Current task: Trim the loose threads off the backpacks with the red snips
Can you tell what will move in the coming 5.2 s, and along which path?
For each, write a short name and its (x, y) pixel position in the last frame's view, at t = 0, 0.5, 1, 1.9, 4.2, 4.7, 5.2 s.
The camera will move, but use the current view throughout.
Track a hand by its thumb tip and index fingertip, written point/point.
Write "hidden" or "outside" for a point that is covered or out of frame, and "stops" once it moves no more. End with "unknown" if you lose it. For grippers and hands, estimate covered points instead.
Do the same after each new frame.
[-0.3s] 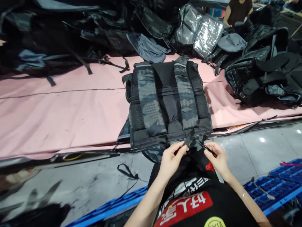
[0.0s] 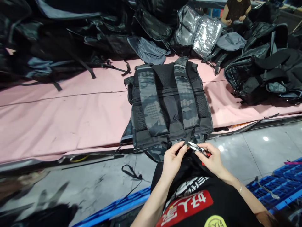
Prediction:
black and grey camouflage backpack: (168, 105) (170, 104) (170, 104) (169, 105) hidden hidden (162, 107)
red thread snips: (199, 149) (201, 149) (203, 149) (197, 150) hidden hidden (204, 156)

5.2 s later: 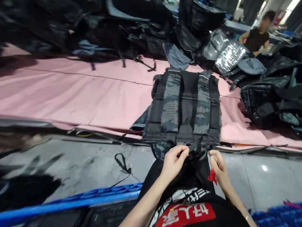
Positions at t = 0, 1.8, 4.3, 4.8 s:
red thread snips: (212, 166) (208, 155) hidden (221, 154)
left hand: (188, 149)/(188, 153) (192, 156)/(192, 152) unknown
right hand: (212, 158)/(210, 155) (206, 154)/(203, 150) (206, 143)/(212, 134) (213, 148)/(218, 140)

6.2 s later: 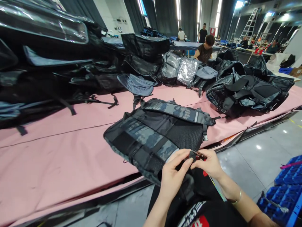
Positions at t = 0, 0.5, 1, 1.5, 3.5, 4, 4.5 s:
black and grey camouflage backpack: (159, 136) (157, 137) (158, 136) (161, 140) (159, 127) (159, 128) (157, 133)
red thread snips: (201, 156) (202, 152) (202, 153) (211, 148) (198, 149) (192, 148) (191, 153)
left hand: (190, 160)/(191, 155) (182, 157)/(180, 152) (185, 158)/(184, 152) (183, 159)/(180, 153) unknown
right hand: (189, 163)/(193, 162) (200, 155)/(198, 149) (200, 156)/(199, 154) (209, 147)/(207, 143) (188, 147)/(183, 151) (181, 152)/(187, 157) (181, 157)/(182, 161)

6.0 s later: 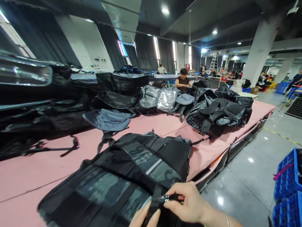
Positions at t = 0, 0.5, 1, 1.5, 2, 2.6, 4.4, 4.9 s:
black and grey camouflage backpack: hidden hidden (123, 186) (127, 184) (130, 186) (131, 195) hidden hidden
red thread snips: (173, 198) (171, 200) (178, 193) (165, 206) (183, 197) (202, 195) hidden hidden
right hand: (165, 207)/(165, 203) (162, 210)/(162, 203) (170, 201)/(172, 191) (159, 217)/(158, 206) (177, 192)/(178, 188) (201, 188)/(200, 186) unknown

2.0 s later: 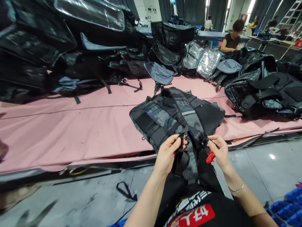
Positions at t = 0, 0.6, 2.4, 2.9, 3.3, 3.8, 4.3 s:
black and grey camouflage backpack: (177, 120) (177, 127) hidden hidden hidden (167, 114) (168, 114)
red thread snips: (212, 148) (225, 155) hidden hidden (196, 151) (197, 160) (201, 159)
left hand: (182, 139)/(184, 137) outside unknown
right hand: (209, 142)/(209, 140) (226, 150)/(225, 148) unknown

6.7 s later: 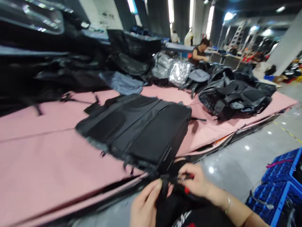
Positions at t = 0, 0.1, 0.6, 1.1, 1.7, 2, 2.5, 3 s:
red thread snips: (186, 177) (189, 171) (180, 180) (182, 174) (183, 176) (184, 177) (184, 177) (181, 177)
left hand: (163, 187)/(162, 185) (160, 186)/(161, 184) (162, 185)/(165, 185) (160, 188)/(164, 182) (162, 187)/(165, 180) (164, 189)/(169, 185) (165, 188)/(169, 184) (167, 187)/(171, 183)
right hand: (178, 186)/(178, 182) (182, 178)/(180, 172) (180, 185)/(178, 179) (181, 180)/(179, 174) (183, 182)/(181, 176) (184, 182)/(182, 180) (182, 182)/(180, 178) (180, 181)/(179, 178)

